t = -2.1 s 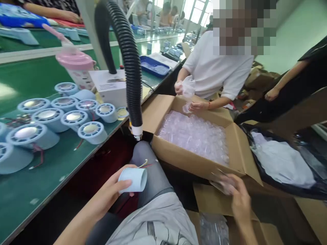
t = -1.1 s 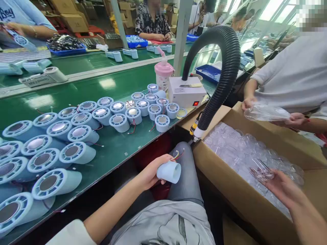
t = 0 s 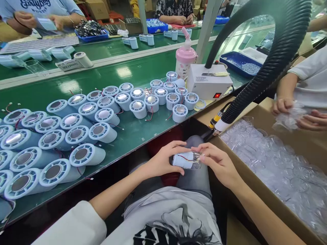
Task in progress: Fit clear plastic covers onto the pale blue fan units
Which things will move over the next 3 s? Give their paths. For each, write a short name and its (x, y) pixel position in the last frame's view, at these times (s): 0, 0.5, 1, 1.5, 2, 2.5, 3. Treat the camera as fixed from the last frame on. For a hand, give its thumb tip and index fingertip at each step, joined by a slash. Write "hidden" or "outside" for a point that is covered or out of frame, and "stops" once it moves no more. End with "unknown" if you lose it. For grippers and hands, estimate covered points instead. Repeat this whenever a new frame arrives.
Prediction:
pale blue fan unit: (183, 161) (185, 162) (184, 170) (184, 172) (184, 172) (189, 198) outside
clear plastic cover: (195, 162) (194, 164) (190, 171) (189, 173) (191, 172) (196, 198) outside
left hand: (188, 177)/(192, 152) (187, 172)/(191, 149) (186, 189)/(193, 153) (184, 192)/(193, 155) (182, 193)/(193, 157) (192, 202)/(191, 161) (187, 242)/(189, 174)
right hand: (199, 157)/(201, 165) (195, 176)/(192, 159) (198, 178)/(194, 160) (199, 164)/(194, 162) (195, 152)/(189, 173) (201, 199)/(201, 169) (203, 226)/(193, 191)

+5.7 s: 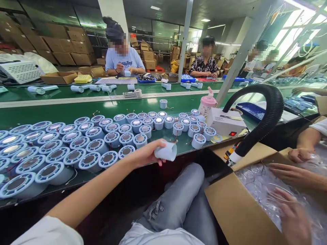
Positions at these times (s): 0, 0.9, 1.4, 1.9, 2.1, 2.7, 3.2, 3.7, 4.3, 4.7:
pale blue fan unit: (166, 151) (199, 190) (204, 188) (203, 178) (202, 173) (198, 172) (192, 173) (193, 179) stops
clear plastic cover: (278, 199) (210, 193) (212, 189) (209, 178) (208, 174) (203, 172) (198, 173) (198, 179) stops
black corrugated air hose with nozzle: (273, 105) (273, 105) (273, 105) (274, 99) (261, 94) (261, 91) (270, 97) (270, 94) (268, 98) (275, 95)
left hand: (169, 143)/(171, 149) (202, 210)/(209, 182) (204, 200)/(209, 173) (204, 187)/(207, 168) (203, 181)/(205, 164) (199, 178)/(200, 163) (195, 178)/(195, 164) (196, 184)/(197, 170) (192, 182)/(193, 170) (194, 185)/(196, 171)
right hand: (271, 205)/(268, 185) (213, 185)/(210, 190) (213, 204)/(211, 186) (235, 158)/(233, 152) (224, 154)/(219, 154) (215, 157)/(230, 145) (224, 149)/(227, 140) (229, 142)/(231, 134) (232, 142)/(233, 137) (237, 140)/(238, 135)

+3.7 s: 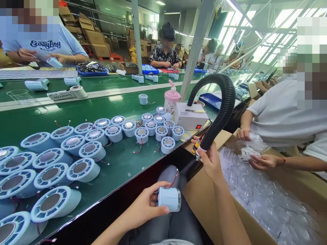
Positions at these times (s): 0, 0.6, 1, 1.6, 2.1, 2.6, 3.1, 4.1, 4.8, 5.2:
pale blue fan unit: (168, 199) (166, 198) (168, 199) (176, 190) (178, 186) (173, 191) (173, 195) (191, 170) (189, 204) (187, 207)
clear plastic cover: (174, 200) (171, 198) (173, 199) (182, 191) (183, 187) (178, 192) (179, 195) (195, 173) (196, 206) (195, 209)
black corrugated air hose with nozzle: (227, 94) (227, 99) (232, 95) (234, 94) (226, 91) (227, 91) (227, 99) stops
left hand: (171, 212)/(171, 186) (167, 210)/(168, 186) (170, 211)/(171, 188) (176, 207)/(176, 176) (180, 200)/(178, 177) (175, 202)/(173, 182) (176, 208)/(174, 183) (194, 178)/(194, 162) (185, 230)/(194, 184) (182, 240)/(193, 188)
right hand: (199, 148)/(199, 137) (202, 147)/(202, 140) (206, 145)/(206, 139) (204, 183)/(204, 177) (201, 155)/(197, 147) (197, 159)/(203, 142) (212, 174)/(214, 161) unknown

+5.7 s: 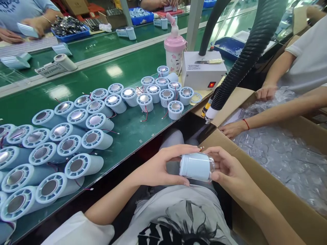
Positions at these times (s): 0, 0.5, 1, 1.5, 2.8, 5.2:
pale blue fan unit: (195, 167) (200, 140) (198, 127) (195, 158) (188, 161) (92, 76)
clear plastic cover: (202, 168) (204, 143) (201, 130) (202, 159) (194, 162) (94, 78)
pale blue fan unit: (99, 122) (99, 122) (99, 122) (99, 122) (99, 122) (137, 159)
left hand: (188, 192)/(202, 153) (200, 149)/(200, 129) (198, 132)/(197, 120) (193, 179)/(200, 141) (188, 178)/(190, 145) (132, 142)/(141, 148)
right hand: (207, 176)/(203, 157) (213, 139)/(205, 140) (209, 126)/(200, 128) (205, 172)/(203, 151) (202, 169)/(192, 154) unknown

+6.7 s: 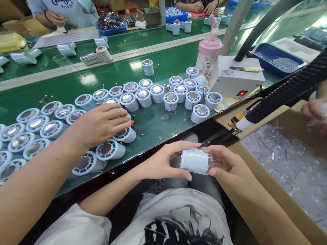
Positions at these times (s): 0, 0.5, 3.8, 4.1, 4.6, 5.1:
pale blue fan unit: (195, 161) (195, 164) (137, 65) stops
clear plastic cover: (202, 163) (203, 165) (138, 68) stops
pale blue fan unit: (125, 135) (125, 135) (175, 168) (176, 170) (184, 157) (189, 157)
clear plastic cover: hidden hidden (186, 150) (192, 154) (196, 160) (198, 159)
left hand: (194, 184)/(202, 146) (192, 188)/(203, 149) (182, 146)/(184, 162) (188, 160)/(188, 164) (191, 177)/(192, 150) (191, 175)/(194, 144)
right hand: (206, 170)/(203, 153) (210, 156)/(203, 155) (190, 165)/(179, 153) (193, 160)/(186, 148) (198, 154)/(198, 163) (199, 170)/(197, 156)

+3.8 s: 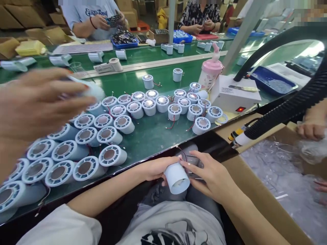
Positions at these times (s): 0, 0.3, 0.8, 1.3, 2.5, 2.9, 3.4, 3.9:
pale blue fan unit: (177, 178) (178, 180) (187, 167) (192, 167) (194, 174) (197, 177) stops
clear plastic cover: (188, 161) (193, 165) (198, 171) (200, 170) (201, 176) (203, 180) stops
left hand: (184, 155)/(186, 172) (191, 171)/(189, 175) (192, 189)/(194, 160) (193, 186)/(196, 155) (191, 196)/(199, 156) (191, 202)/(201, 159) (192, 203)/(202, 163) (190, 205)/(203, 167)
right hand: (191, 176)/(181, 162) (194, 172)/(188, 158) (200, 165)/(199, 174) (201, 182)/(199, 168) (204, 185)/(202, 166) (206, 191)/(204, 169) (209, 172)/(202, 171) (203, 161)/(196, 185)

